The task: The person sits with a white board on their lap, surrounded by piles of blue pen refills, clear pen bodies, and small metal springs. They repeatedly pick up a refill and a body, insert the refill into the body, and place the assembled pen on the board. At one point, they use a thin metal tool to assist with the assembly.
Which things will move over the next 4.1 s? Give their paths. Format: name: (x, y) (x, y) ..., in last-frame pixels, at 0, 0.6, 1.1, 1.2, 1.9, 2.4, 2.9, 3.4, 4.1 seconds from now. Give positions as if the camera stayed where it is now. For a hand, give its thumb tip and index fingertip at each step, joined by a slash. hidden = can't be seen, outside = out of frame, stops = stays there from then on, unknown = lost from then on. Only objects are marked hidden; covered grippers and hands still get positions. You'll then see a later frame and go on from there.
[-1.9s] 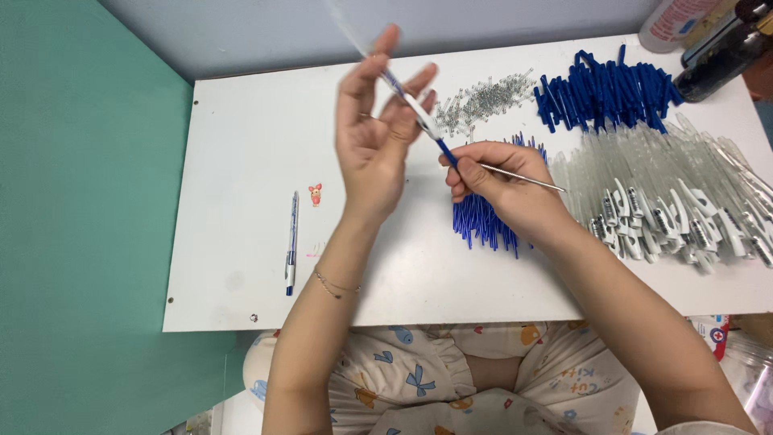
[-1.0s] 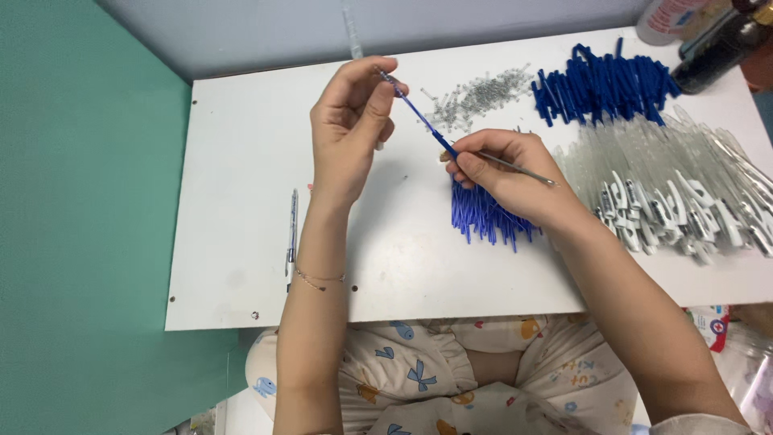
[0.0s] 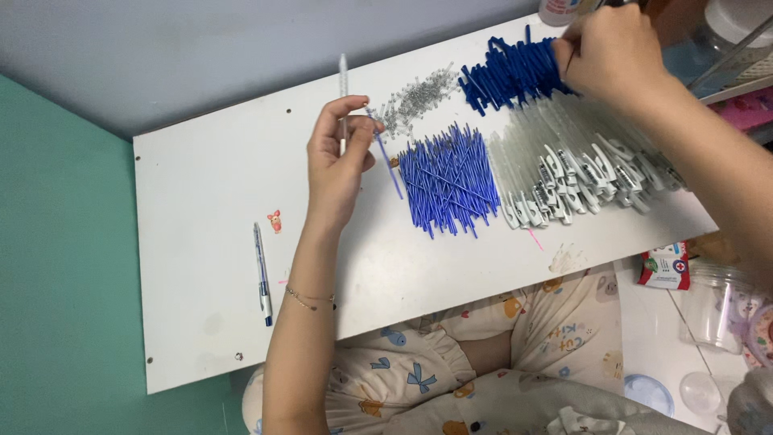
thin metal rod tool: (518, 128) (458, 214) (451, 246) (448, 243) (425, 287) (410, 268) (456, 225) (453, 232) (721, 264)
clear pen body with white clip: (344, 106) (383, 134) (362, 124) (350, 116) (336, 113) (336, 106) (388, 140) (387, 144) hidden
thin blue ink refill: (385, 155) (427, 167) (408, 186) (404, 189) (378, 214) (394, 207) hidden hidden hidden
left hand: (368, 121)/(366, 104) (408, 138)/(406, 121) (385, 127)/(385, 111) (371, 125)/(372, 110) (347, 127)/(352, 114) (348, 130)/(355, 112) (391, 155)/(400, 163) (393, 161)/(403, 163) (345, 224)/(334, 184)
right hand: (563, 45)/(567, 43) (431, 188)/(443, 174) (430, 204)/(431, 207) (432, 204)/(432, 204) (384, 258)/(375, 255) (386, 239)/(382, 219) (457, 200)/(449, 181) (439, 207)/(434, 189) (703, 200)/(708, 188)

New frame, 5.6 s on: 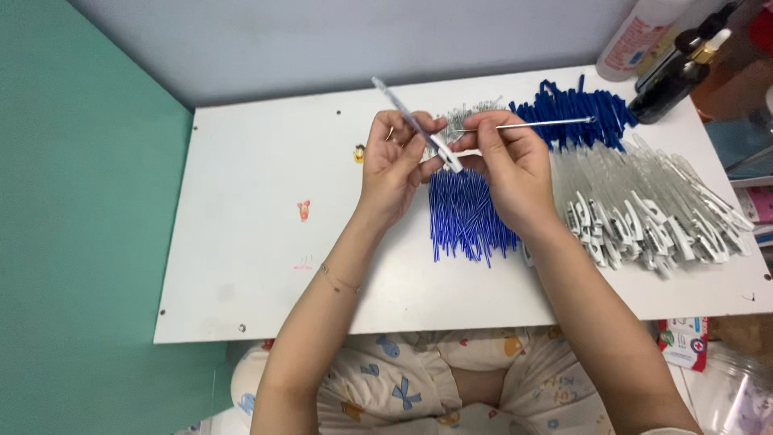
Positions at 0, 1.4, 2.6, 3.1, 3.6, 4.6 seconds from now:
thin metal rod tool: (527, 126) hidden (483, 195) (498, 216) (494, 213) (487, 209)
clear pen body with white clip: (417, 124) (402, 122) (310, 97) (349, 118) (378, 132) (405, 147)
thin blue ink refill: (408, 116) (395, 114) (395, 130) (415, 117) (417, 133) (441, 153)
dark blue plunger tube: hidden (452, 166) (445, 158) (460, 165) (487, 202) hidden
left hand: (423, 136)/(404, 128) (407, 130)/(391, 126) (320, 99)/(302, 109) (375, 112)/(373, 89) (396, 124)/(385, 117) (425, 134)/(424, 131)
right hand: (485, 118)/(464, 123) (485, 136)/(467, 135) (454, 167)/(456, 169) (467, 177)/(468, 178) (494, 213)/(490, 208) (464, 177)/(461, 174)

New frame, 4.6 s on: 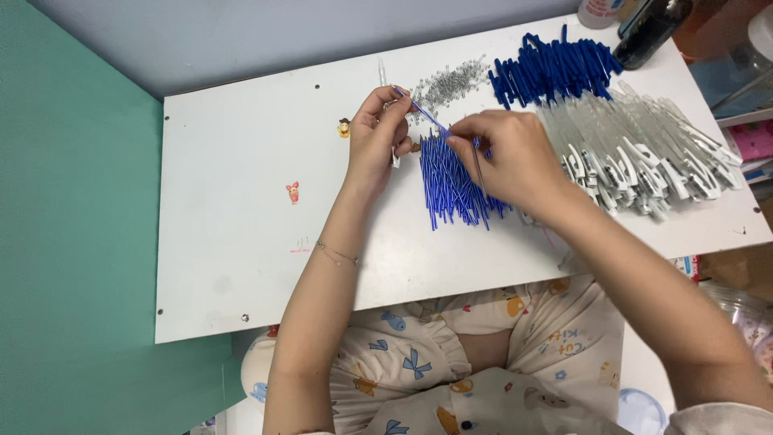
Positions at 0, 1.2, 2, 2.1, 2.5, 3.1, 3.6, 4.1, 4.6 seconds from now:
thin metal rod tool: (478, 167) (588, 225) (693, 187) (651, 204) (415, 254) (167, 308) (163, 284) (172, 299) (172, 299)
clear pen body with white clip: (389, 114) (598, 182) hidden hidden hidden hidden hidden hidden hidden
left hand: (408, 98)/(407, 95) (468, 136)/(471, 104) (459, 131)/(460, 125) (464, 138)/(467, 140) (449, 287)/(460, 259) (176, 323)/(164, 311) (162, 298)/(162, 284) (381, 184)/(391, 173) (437, 147)/(436, 144)
right hand: (453, 136)/(449, 134) (584, 169)/(591, 156) (699, 169)/(704, 140) (664, 178)/(661, 141) (475, 261)/(461, 233) (515, 258)/(504, 261) (521, 262)/(507, 261) (512, 261)/(502, 267) (538, 221)/(556, 213)

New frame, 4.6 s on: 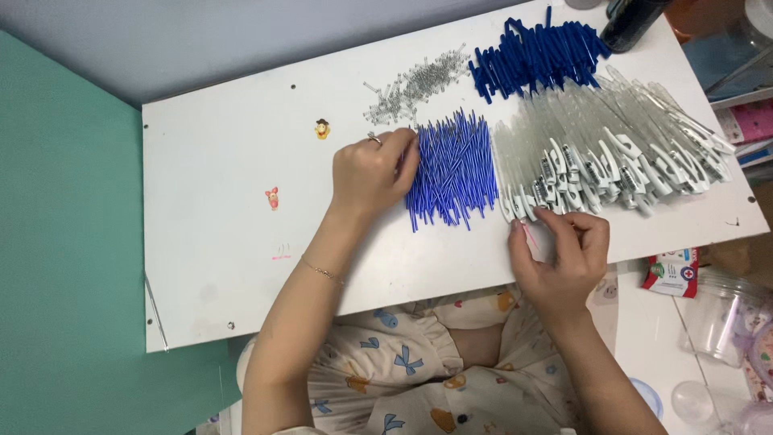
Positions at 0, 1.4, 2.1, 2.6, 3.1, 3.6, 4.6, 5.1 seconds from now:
clear pen body with white clip: hidden (388, 127) (413, 155) (414, 154) (367, 112) (372, 109) (381, 103) (358, 101)
thin blue ink refill: hidden hidden hidden hidden (394, 118) (504, 17) (486, 33) (474, 45)
dark blue plunger tube: hidden hidden hidden (470, 73) (435, 130) (533, 66) (517, 76) (507, 83)
left hand: (412, 144)/(412, 141) (391, 128)/(401, 128) (440, 165)/(418, 183) (422, 169)/(414, 185) (394, 123)/(403, 127) (371, 103)/(376, 97) (373, 112)/(374, 107) (361, 103)/(374, 81)
right hand: (520, 217)/(538, 209) (454, 137)/(453, 138) (495, 54)/(498, 43) (505, 92)/(484, 66) (387, 126)/(397, 132) (496, 43)/(485, 40) (484, 54)/(472, 55) (474, 62)/(463, 63)

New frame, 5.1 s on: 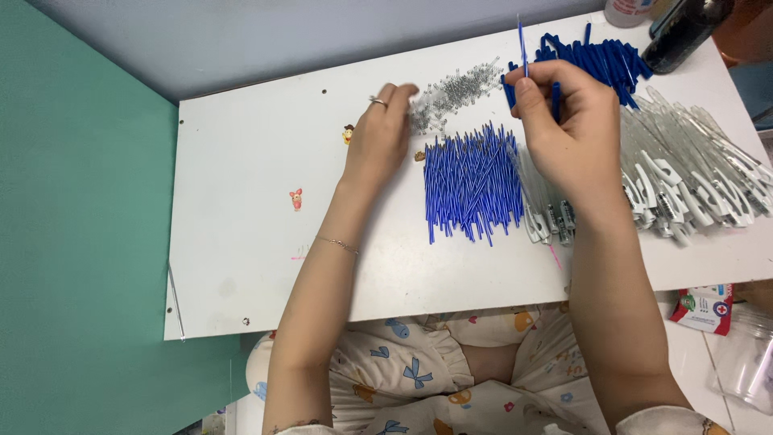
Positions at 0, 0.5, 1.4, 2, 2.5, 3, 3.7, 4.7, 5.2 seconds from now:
clear pen body with white clip: (397, 111) (370, 106) (381, 119) (358, 120) (337, 120) (336, 119) (343, 127) (434, 138) (455, 138)
thin blue ink refill: (524, 63) (455, 132) (451, 126) (473, 99) (455, 114) (453, 118) (458, 120) (437, 137) (457, 131)
dark blue plunger tube: (556, 103) (485, 145) (497, 127) (524, 109) (509, 117) (507, 122) (513, 126) (507, 136) (513, 106)
small metal spring: hidden (395, 89) (404, 108) (413, 101) (397, 121) (398, 124) (402, 129) hidden hidden
left hand: (399, 113)/(414, 92) (399, 92)/(401, 80) (416, 110)/(415, 99) (343, 99)/(360, 107) (347, 112)/(332, 114) (345, 113)/(332, 116) (342, 118)/(338, 119) (430, 141)/(422, 140) (455, 155)/(473, 156)
right hand: (523, 80)/(511, 80) (453, 137)/(447, 138) (452, 151)/(452, 126) (501, 95)/(484, 88) (476, 115)/(464, 108) (473, 120)/(461, 113) (474, 113)/(466, 108) (465, 126)/(460, 109) (484, 111)/(466, 97)

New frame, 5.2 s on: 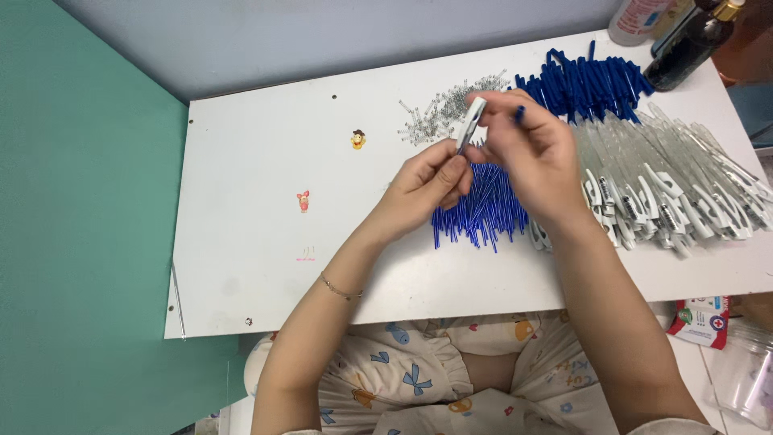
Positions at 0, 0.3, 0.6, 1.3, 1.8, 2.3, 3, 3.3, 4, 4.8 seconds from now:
clear pen body with white clip: (461, 145) (464, 147) (480, 167) (485, 168) (484, 168) (483, 165) (472, 156) (473, 159) (485, 170) (483, 164)
thin blue ink refill: (464, 139) (466, 142) (482, 167) (487, 170) (485, 170) (485, 167) (474, 156) (475, 159) (486, 174) (482, 169)
dark blue plunger tube: (519, 116) (542, 107) (548, 98) (532, 106) (531, 106) (548, 88) (561, 92) (558, 106) (553, 99) (521, 117)
left hand: (461, 162)/(479, 164) (463, 162)/(486, 170) (480, 179)/(503, 190) (482, 181)/(505, 193) (481, 178)/(504, 190) (479, 176)/(504, 186) (470, 169)/(495, 178) (471, 170)/(495, 179) (482, 180)/(505, 192) (478, 176)/(501, 184)
right hand: (491, 120)/(474, 106) (547, 89)/(521, 61) (563, 82)/(558, 65) (545, 95)/(547, 73) (542, 94)/(545, 79) (547, 89)/(579, 45) (563, 98)/(553, 82) (562, 101)/(593, 58) (561, 81)/(580, 55) (525, 101)/(541, 74)

